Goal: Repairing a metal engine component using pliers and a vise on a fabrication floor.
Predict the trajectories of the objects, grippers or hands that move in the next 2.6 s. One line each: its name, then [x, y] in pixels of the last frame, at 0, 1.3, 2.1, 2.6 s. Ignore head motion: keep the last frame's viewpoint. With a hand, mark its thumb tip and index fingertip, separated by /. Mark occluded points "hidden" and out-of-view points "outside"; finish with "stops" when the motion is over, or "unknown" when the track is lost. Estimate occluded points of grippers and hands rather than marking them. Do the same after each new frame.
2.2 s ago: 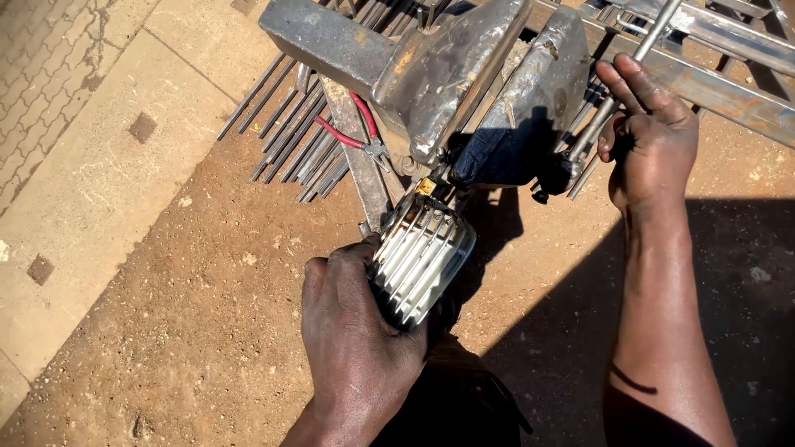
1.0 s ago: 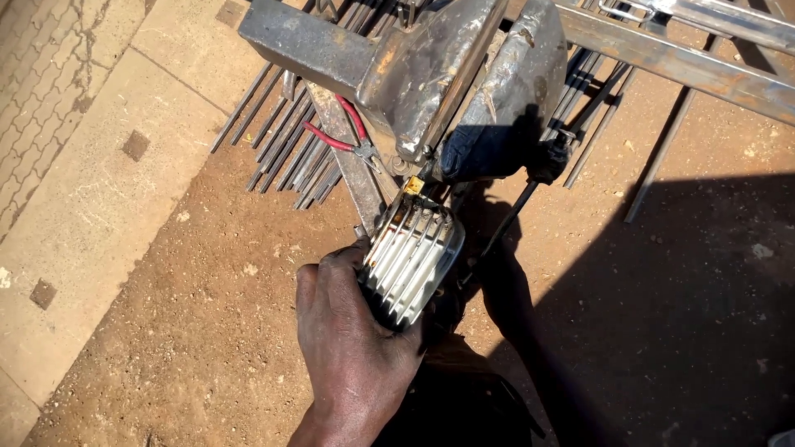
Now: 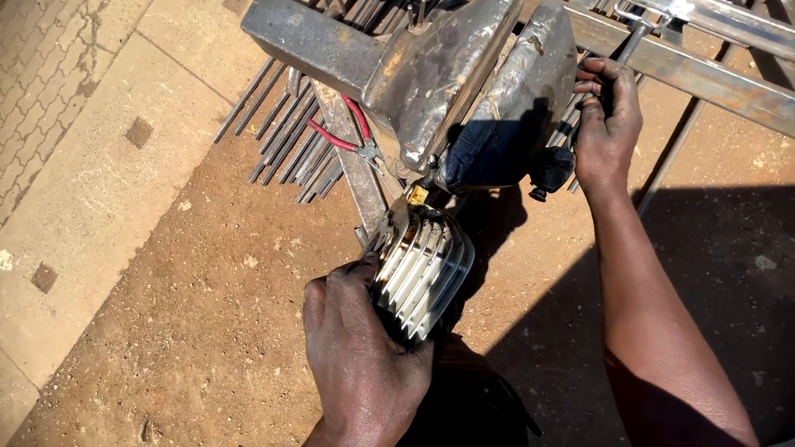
steel vise handle bar: [596, 93] [521, 222] [532, 208] [555, 170]
left hand: [420, 324]/[374, 274] [442, 314]/[377, 277] [422, 308]/[378, 277] [404, 300]/[378, 270]
right hand: [593, 97]/[588, 69] [484, 263]/[471, 257] [532, 211]/[575, 174] [552, 103]/[590, 87]

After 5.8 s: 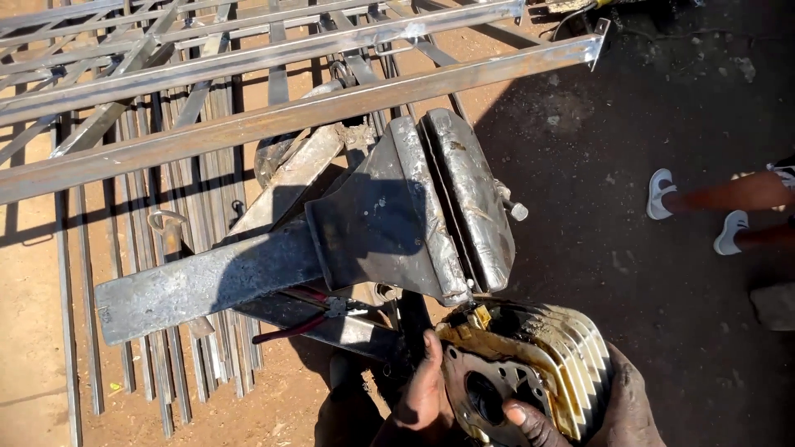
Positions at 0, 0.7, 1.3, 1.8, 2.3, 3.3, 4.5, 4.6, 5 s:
finned metal engine cylinder head: [528, 370] [527, 385] [523, 384] [520, 381] [521, 383] [533, 387] [534, 387] [532, 386] [527, 383]
left hand: [421, 346]/[436, 333] [423, 334]/[486, 352] [422, 331]/[443, 346] [421, 329]/[434, 335] [426, 333]/[447, 339] [429, 335]/[438, 346] [432, 329]/[511, 343] [431, 330]/[489, 332] [423, 333]/[449, 338]
right hand: [508, 393]/[598, 341] [515, 374]/[583, 354] [519, 375]/[571, 370] [519, 376]/[579, 365] [525, 389]/[602, 373] [511, 382]/[576, 362] [512, 388]/[585, 383] [512, 386]/[578, 378] [515, 380]/[566, 357]

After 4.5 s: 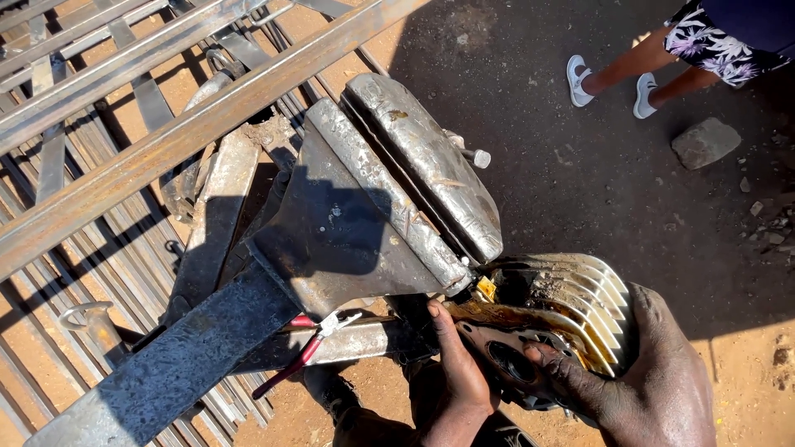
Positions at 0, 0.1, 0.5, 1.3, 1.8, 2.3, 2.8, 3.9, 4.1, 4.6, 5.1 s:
left hand: [428, 309]/[507, 289] [428, 310]/[482, 285] [422, 316]/[446, 305] [424, 319]/[424, 330] [425, 317]/[425, 334] [425, 317]/[422, 316] [424, 317]/[438, 301] [426, 320]/[419, 330] [420, 321]/[421, 334] [423, 319]/[422, 333] [426, 325]/[428, 331]
right hand: [532, 345]/[595, 309] [531, 343]/[587, 307] [531, 334]/[568, 290] [534, 330]/[564, 287] [538, 329]/[560, 271] [531, 346]/[584, 309] [528, 345]/[582, 308] [526, 341]/[566, 283] [530, 343]/[564, 278] [531, 336]/[553, 272] [527, 347]/[568, 298]

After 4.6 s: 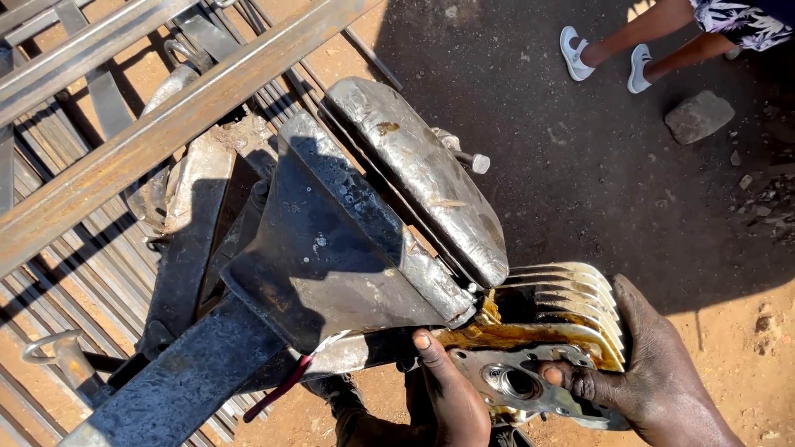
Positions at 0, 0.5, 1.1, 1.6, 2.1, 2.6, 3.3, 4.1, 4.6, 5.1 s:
left hand: [423, 334]/[422, 342] [426, 336]/[428, 336] [425, 332]/[427, 314] [423, 328]/[419, 332] [424, 332]/[419, 332] [421, 331]/[416, 318] [423, 327]/[420, 300] [422, 325]/[413, 323] [420, 328]/[414, 326] [422, 326]/[416, 333]
right hand: [542, 359]/[562, 285] [537, 369]/[578, 313] [534, 374]/[583, 323] [532, 364]/[567, 295] [536, 361]/[561, 292] [531, 368]/[573, 301] [533, 377]/[584, 320] [531, 361]/[575, 314] [536, 358]/[564, 285] [535, 358]/[569, 281]

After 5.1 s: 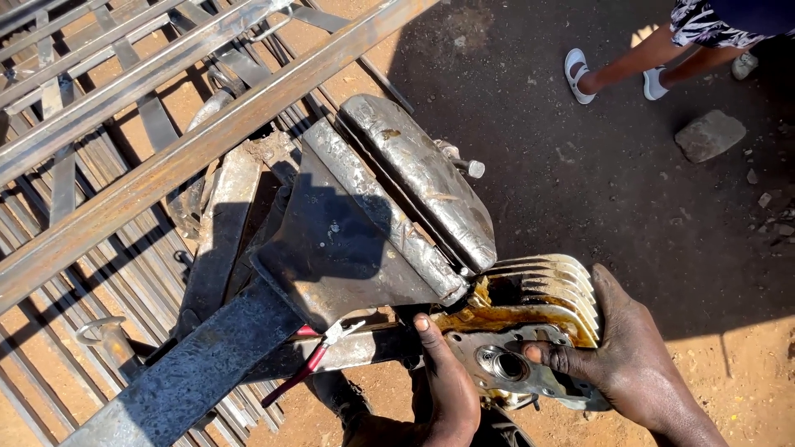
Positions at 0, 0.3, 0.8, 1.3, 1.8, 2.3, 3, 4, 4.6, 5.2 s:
left hand: [426, 317]/[423, 329] [421, 315]/[426, 320] [427, 319]/[425, 315] [432, 315]/[432, 308] [426, 309]/[510, 315] [429, 313]/[438, 310] [433, 309]/[438, 313] [437, 319]/[430, 303] [436, 320]/[441, 295] [428, 313]/[431, 317]
right hand: [527, 340]/[561, 273] [522, 351]/[562, 299] [523, 351]/[572, 315] [522, 353]/[580, 323] [525, 350]/[576, 312] [526, 348]/[569, 300] [529, 340]/[551, 276] [524, 350]/[565, 299] [523, 361]/[572, 301] [523, 347]/[566, 302]

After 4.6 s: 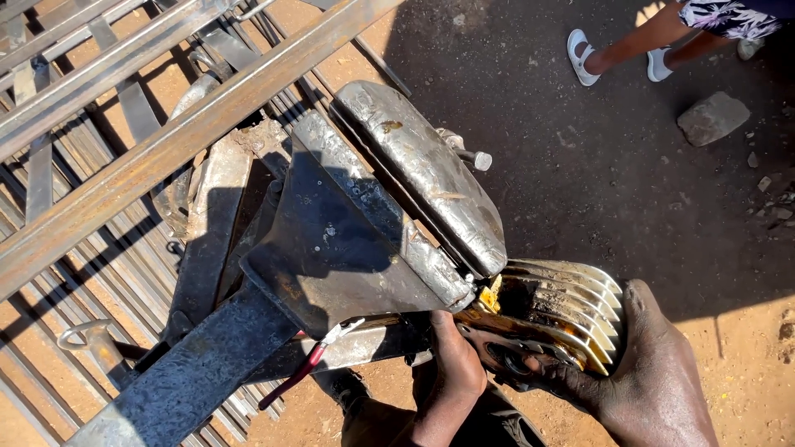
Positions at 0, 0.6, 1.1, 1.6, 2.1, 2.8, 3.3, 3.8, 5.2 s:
left hand: [435, 316]/[440, 289] [427, 311]/[431, 313] [424, 308]/[427, 301] [432, 310]/[428, 285] [426, 303]/[422, 308] [431, 308]/[429, 281] [424, 308]/[419, 311] [430, 309]/[429, 288] [421, 311]/[414, 310]
right hand: [528, 363]/[580, 300] [528, 348]/[573, 300] [530, 343]/[571, 266] [533, 356]/[589, 300] [525, 343]/[573, 290] [525, 355]/[593, 318] [530, 341]/[546, 273] [528, 357]/[587, 313] [529, 342]/[553, 276]

